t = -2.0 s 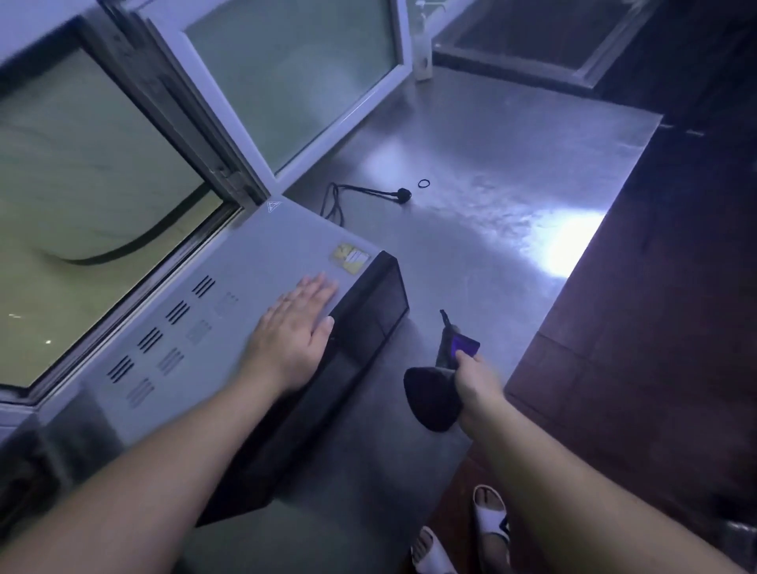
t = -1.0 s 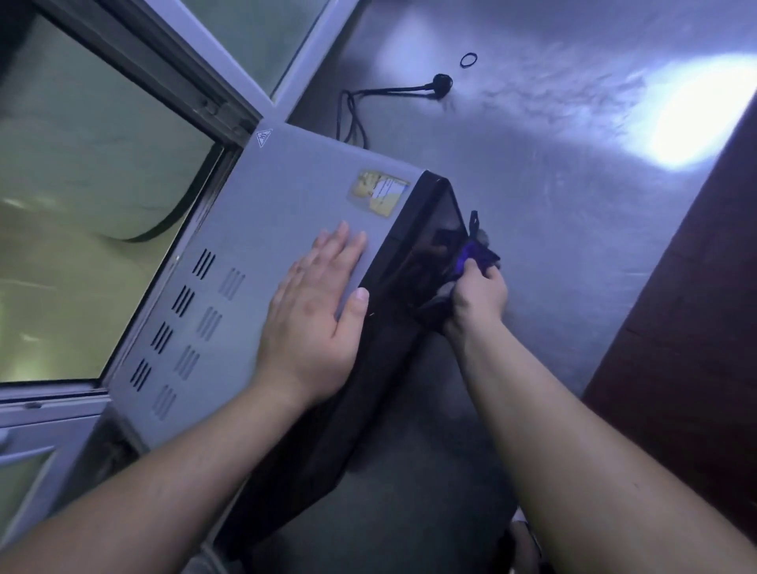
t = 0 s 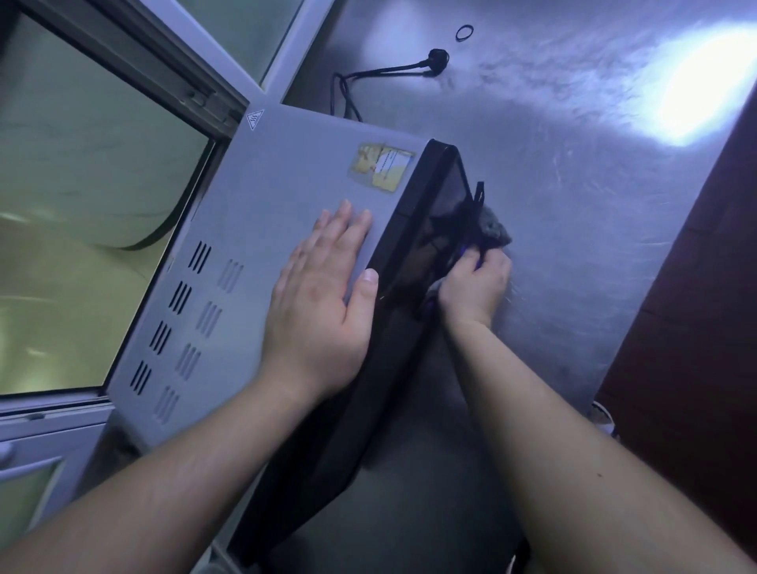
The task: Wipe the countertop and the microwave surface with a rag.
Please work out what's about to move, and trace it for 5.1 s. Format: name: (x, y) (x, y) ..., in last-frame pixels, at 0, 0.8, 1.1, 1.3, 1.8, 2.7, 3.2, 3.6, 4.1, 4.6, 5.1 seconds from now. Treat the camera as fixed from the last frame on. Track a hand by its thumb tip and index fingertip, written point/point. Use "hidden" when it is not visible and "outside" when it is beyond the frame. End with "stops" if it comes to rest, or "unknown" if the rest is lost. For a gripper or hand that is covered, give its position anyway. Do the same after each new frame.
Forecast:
dark gray and purple rag: (471, 243) (426, 251) (417, 250) (445, 271) (448, 290) (433, 326) (388, 359) (423, 355) (362, 399) (400, 387) (331, 457)
left hand: (365, 272)/(361, 210) (359, 269)/(360, 211) (324, 287)/(326, 230) (320, 298)/(324, 239) (318, 298)/(322, 239) (321, 297)/(324, 241) (321, 297)/(324, 241) (320, 297)/(322, 242) (320, 297)/(324, 241) (321, 301)/(326, 244) (270, 414)/(284, 351)
right hand: (471, 249)/(460, 263) (430, 252)/(417, 259) (405, 274)/(410, 255) (442, 275)/(442, 266) (451, 281)/(449, 280) (434, 326)/(428, 335) (373, 363)/(372, 350) (423, 357)/(422, 358) (350, 398)/(342, 395) (392, 388)/(394, 379) (325, 442)/(332, 414)

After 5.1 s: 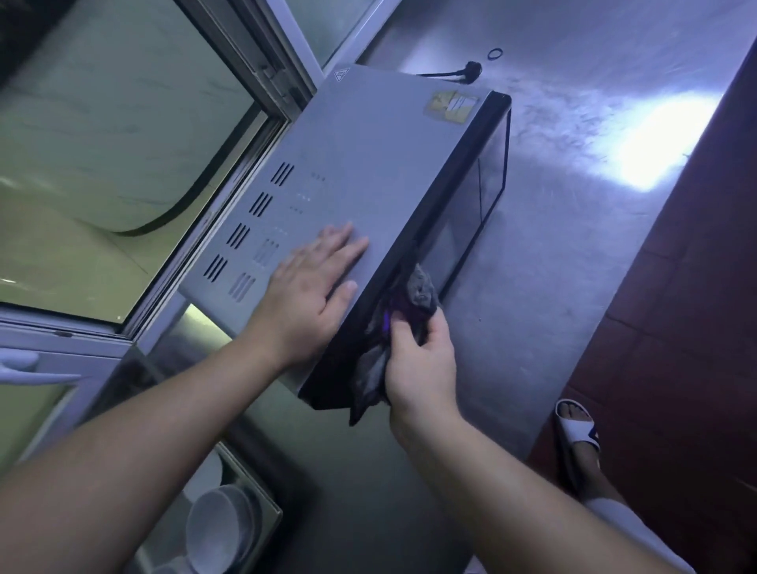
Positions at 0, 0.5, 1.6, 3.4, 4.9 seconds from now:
dark gray and purple rag: (396, 322) (406, 338) (331, 402) (501, 215) (446, 267)
right hand: (394, 306)/(400, 288) (399, 334)/(405, 327) (336, 388)/(342, 397) (506, 195)/(500, 195) (442, 283)/(440, 266)

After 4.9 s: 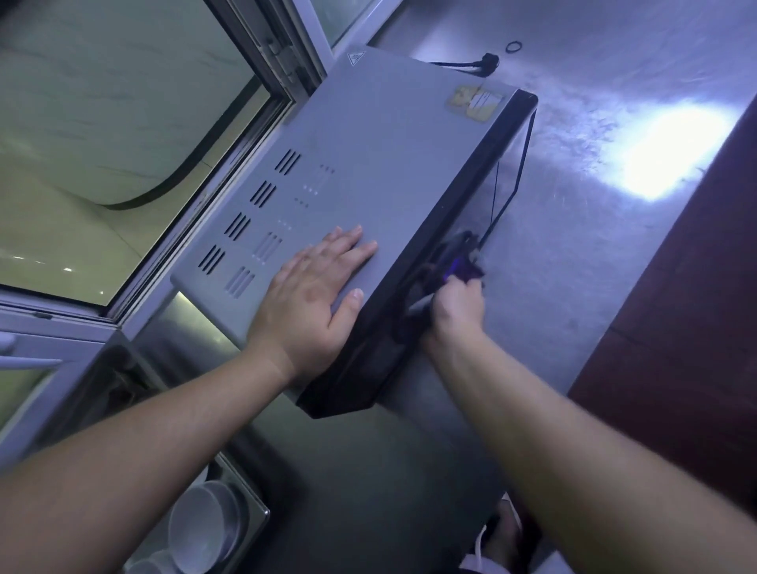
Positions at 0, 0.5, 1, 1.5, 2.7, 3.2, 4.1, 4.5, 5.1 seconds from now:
dark gray and purple rag: (453, 272) (509, 186) (375, 367) (458, 249) (388, 309) (338, 423) (536, 410) (693, 325) (752, 203)
left hand: (353, 290)/(368, 241) (353, 291)/(367, 241) (354, 290)/(367, 241) (353, 289)/(366, 241) (337, 287)/(358, 239) (339, 283)/(360, 240) (341, 286)/(360, 238) (436, 268)/(430, 218) (554, 168)/(527, 123)
right hand: (448, 289)/(447, 271) (518, 202)/(517, 182) (366, 367)/(375, 345) (457, 263)/(455, 248) (384, 350)/(377, 300) (351, 459)/(333, 417) (541, 384)/(540, 355) (707, 281)/(667, 270) (746, 157)/(725, 187)

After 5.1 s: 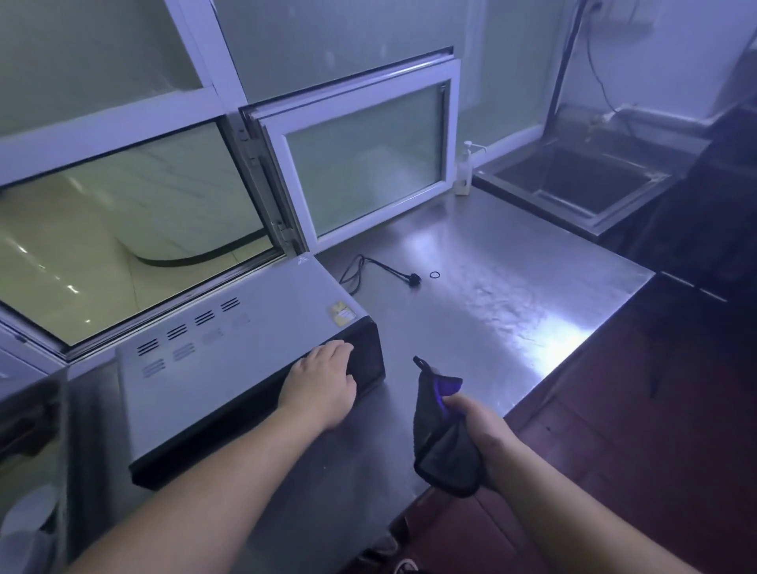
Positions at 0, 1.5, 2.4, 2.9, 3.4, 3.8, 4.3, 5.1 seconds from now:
dark gray and purple rag: (442, 432) (372, 312) (329, 265) (379, 311) (354, 291) (324, 269) (367, 308) (331, 281)
left hand: (347, 370)/(348, 339) (322, 290)/(307, 277) (322, 293)/(307, 279) (321, 293)/(308, 279) (318, 285)/(304, 271) stops
right hand: (442, 403)/(434, 417) (373, 305)/(368, 302) (328, 262)/(324, 267) (380, 311)/(370, 301) (351, 282)/(350, 298) (314, 258)/(314, 270) (366, 304)/(359, 314) (327, 273)/(321, 278)

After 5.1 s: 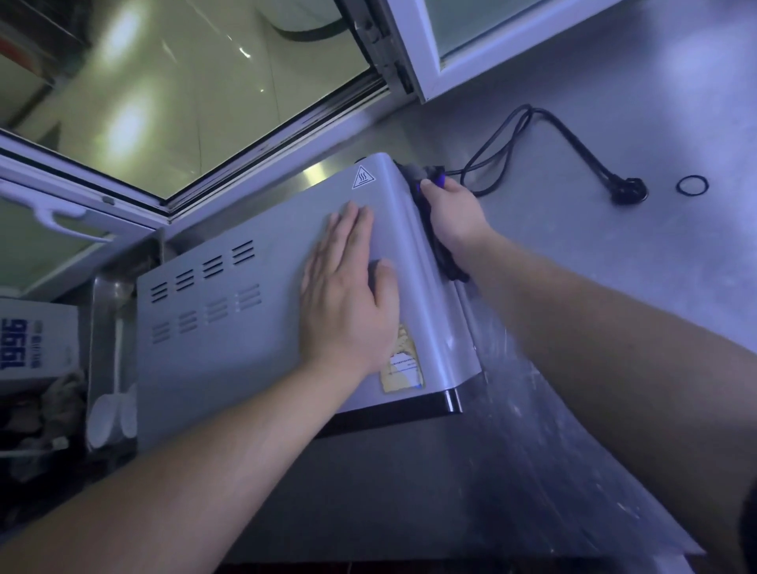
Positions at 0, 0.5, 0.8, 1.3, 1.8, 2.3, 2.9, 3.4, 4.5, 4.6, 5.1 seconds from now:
dark gray and purple rag: (429, 201) (477, 332) (466, 307) (438, 217) (488, 369) (441, 225) (468, 298) (487, 363) (464, 295) (472, 308) (450, 297)
right hand: (424, 185)/(410, 191) (478, 327)/(463, 306) (468, 297)/(452, 285) (440, 206)/(429, 211) (492, 366)/(475, 368) (443, 216)/(440, 229) (471, 283)/(471, 301) (492, 351)/(486, 372) (465, 288)/(454, 296) (472, 298)/(464, 316) (452, 293)/(441, 300)

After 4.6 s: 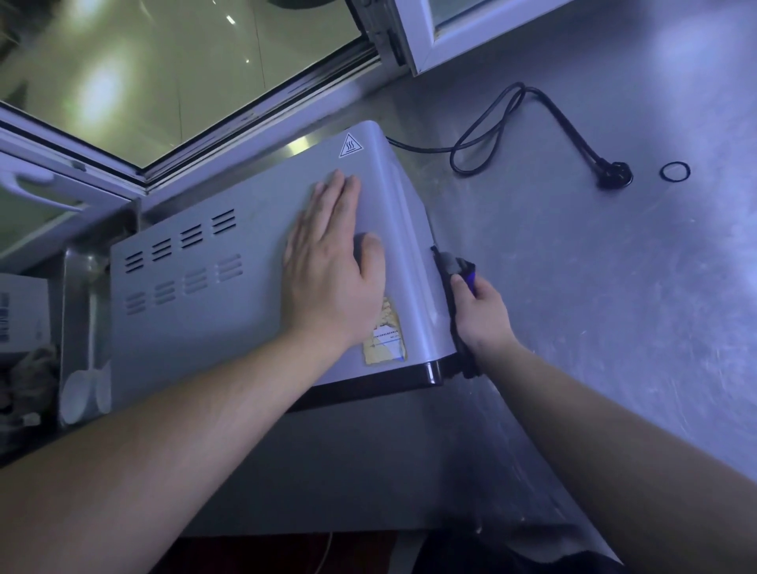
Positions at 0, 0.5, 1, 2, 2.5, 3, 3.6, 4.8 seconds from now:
dark gray and purple rag: (457, 288) (435, 272) (429, 215) (386, 136) (436, 214) (465, 325) (438, 293) (369, 139)
left hand: (358, 234)/(345, 179) (359, 236)/(345, 178) (360, 235)/(345, 179) (361, 236)/(346, 180) (360, 237)/(346, 182) (360, 235)/(345, 180) (356, 234)/(343, 177) (261, 301)/(202, 296)
right hand: (458, 277)/(449, 295) (437, 267)/(426, 274) (431, 208)/(418, 212) (392, 144)/(381, 134) (437, 207)/(429, 221) (470, 314)/(456, 323) (438, 285)/(424, 270) (337, 143)/(356, 117)

